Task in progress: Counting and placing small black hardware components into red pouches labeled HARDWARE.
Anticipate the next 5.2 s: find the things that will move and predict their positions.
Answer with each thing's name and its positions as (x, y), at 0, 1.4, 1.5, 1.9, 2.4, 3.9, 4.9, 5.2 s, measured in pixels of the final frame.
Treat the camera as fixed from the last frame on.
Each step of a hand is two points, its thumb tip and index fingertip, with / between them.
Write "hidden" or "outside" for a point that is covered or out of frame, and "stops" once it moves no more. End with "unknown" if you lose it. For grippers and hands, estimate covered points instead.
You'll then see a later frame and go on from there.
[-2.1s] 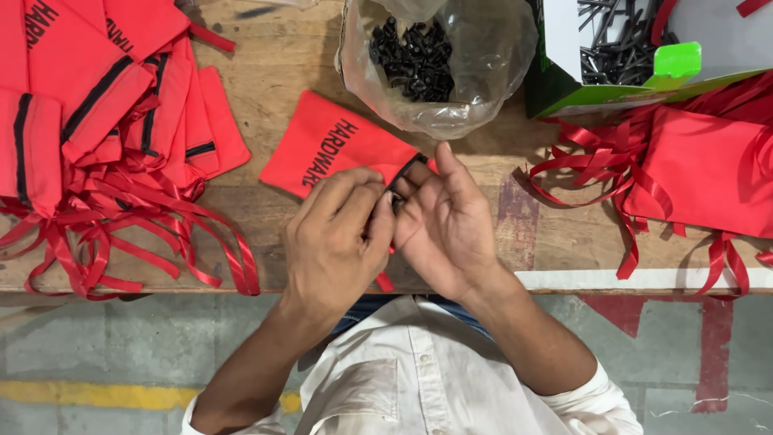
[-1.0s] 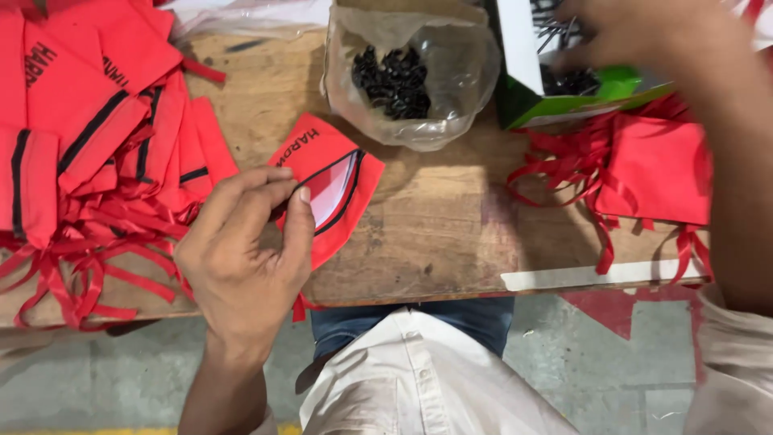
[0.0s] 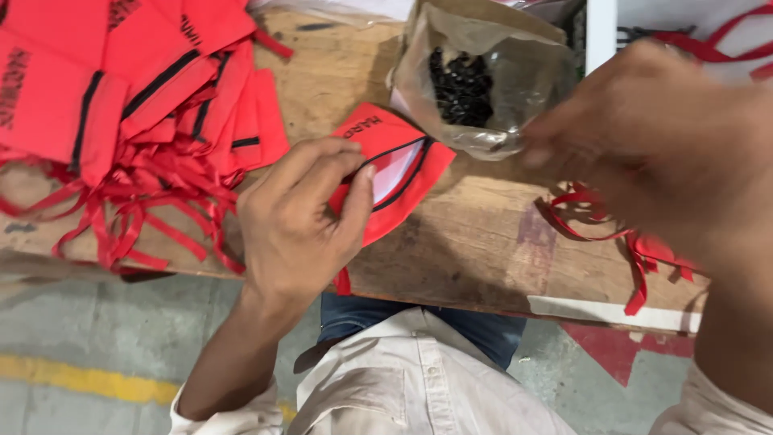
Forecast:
red HARDWARE zip pouch: (384, 167) (399, 171) (401, 167) (413, 172) (442, 227) hidden hidden hidden
red HARDWARE zip pouch: (51, 106) (51, 106) (51, 106) (51, 106) (51, 106) (51, 106) outside (257, 124)
left hand: (360, 169)/(355, 157) (400, 252)/(400, 228) (410, 272)/(412, 248) (423, 263)/(416, 263) (429, 293)/(433, 295) (427, 211)/(440, 201) (432, 229)/(438, 213) (435, 274)/(447, 262)
right hand: (531, 133)/(538, 110) (430, 258)/(422, 238) (436, 246)/(436, 242) (497, 180)/(495, 177) (494, 269)/(485, 201) (543, 133)/(553, 87) (99, 131)/(73, 126) (313, 143)/(294, 144)

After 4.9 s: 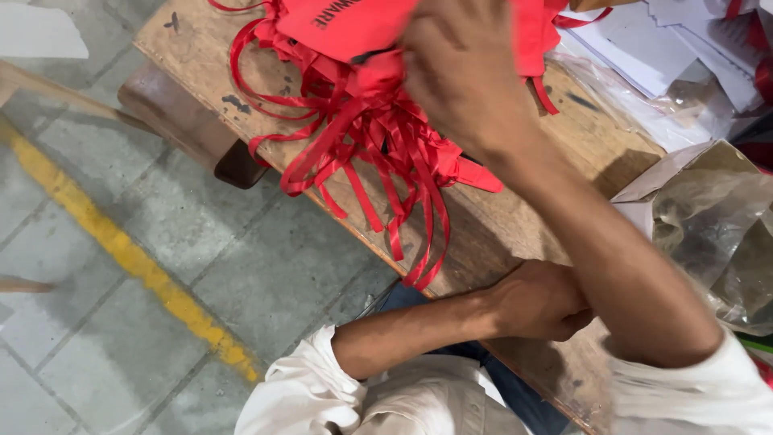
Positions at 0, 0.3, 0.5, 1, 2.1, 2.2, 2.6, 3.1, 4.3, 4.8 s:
red HARDWARE zip pouch: (353, 22) (590, 159) (601, 208) (575, 197) stops
left hand: (586, 317)/(601, 306) (597, 367)/(613, 363) outside (677, 189)/(666, 201) (630, 182)/(643, 198) (625, 195)/(628, 217) (657, 263)/(669, 282) (770, 303)/outside unknown
right hand: (420, 70)/(416, 56) (611, 200)/(623, 199) (638, 341)/(635, 298) (696, 244)/(700, 208) unknown

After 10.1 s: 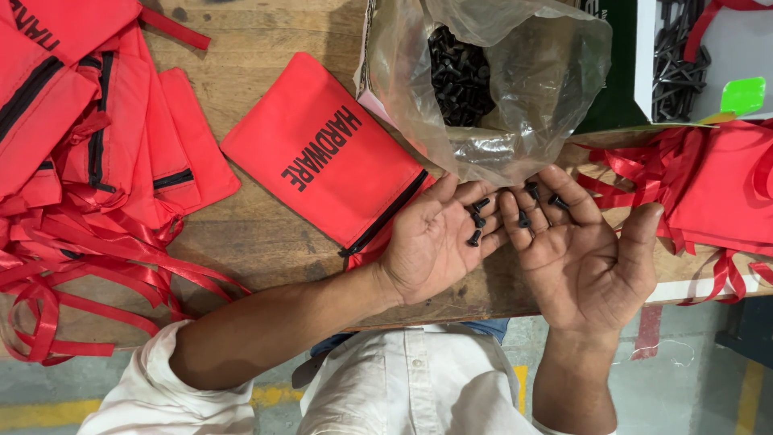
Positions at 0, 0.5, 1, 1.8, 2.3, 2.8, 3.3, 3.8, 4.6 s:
red HARDWARE zip pouch: (326, 157) (326, 157) (326, 157) (326, 157) (326, 157) (326, 157) (326, 157) (326, 157) (304, 167)
handful of small black screws: (478, 221) (480, 220) (480, 219) (479, 219) (481, 219) (484, 217) (492, 215) (509, 230) (465, 249)
left hand: (444, 173)/(504, 185) (447, 171)/(506, 185) (447, 171)/(509, 184) (447, 172)/(506, 186) (447, 170)/(507, 182) (447, 176)/(496, 191) (455, 179)/(497, 184) (491, 199)/(551, 181) (356, 233)/(347, 209)
right hand: (664, 210)/(552, 181) (663, 211)/(552, 181) (663, 211)/(552, 181) (657, 212)/(551, 181) (661, 215)/(553, 183) (679, 224)/(567, 178) (669, 240)/(564, 168) (627, 245)/(579, 201) (543, 221)/(450, 213)

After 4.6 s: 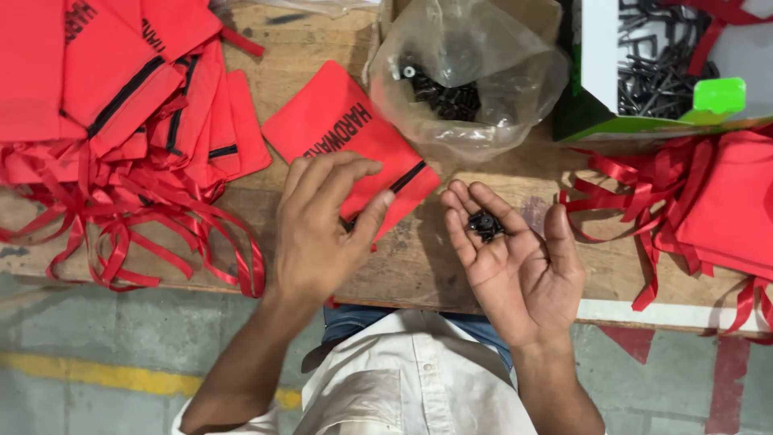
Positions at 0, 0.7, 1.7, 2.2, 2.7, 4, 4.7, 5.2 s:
red HARDWARE zip pouch: (350, 145) (350, 143) hidden hidden (312, 142) (309, 176) (307, 181) (314, 180)
handful of small black screws: (484, 225) (418, 219) hidden hidden hidden hidden hidden hidden
left hand: (383, 189)/(378, 167) (368, 203)/(362, 194) unknown
right hand: (562, 203)/(473, 190) (479, 182)/(402, 191) unknown

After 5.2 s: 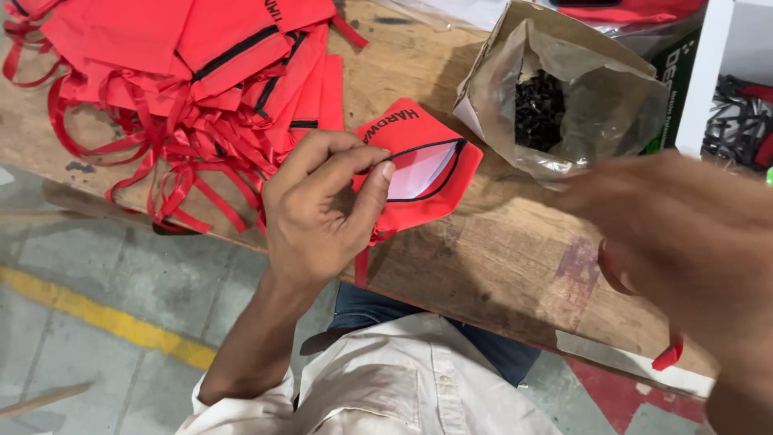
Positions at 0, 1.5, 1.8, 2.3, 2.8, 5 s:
red HARDWARE zip pouch: (411, 163) (420, 153) (426, 159) (436, 154) (460, 178) hidden
red HARDWARE zip pouch: (133, 30) hidden hidden hidden hidden (96, 35)
left hand: (384, 166)/(379, 150) (426, 250)/(437, 184) (430, 253)/(444, 179) (455, 258)/(461, 186) (456, 278)/(467, 235) (122, 40)/(106, 40)
right hand: (640, 201)/(633, 166) (446, 250)/(445, 234) (515, 192)/(528, 183) (477, 200)/(496, 183) (512, 219)/(527, 186) unknown

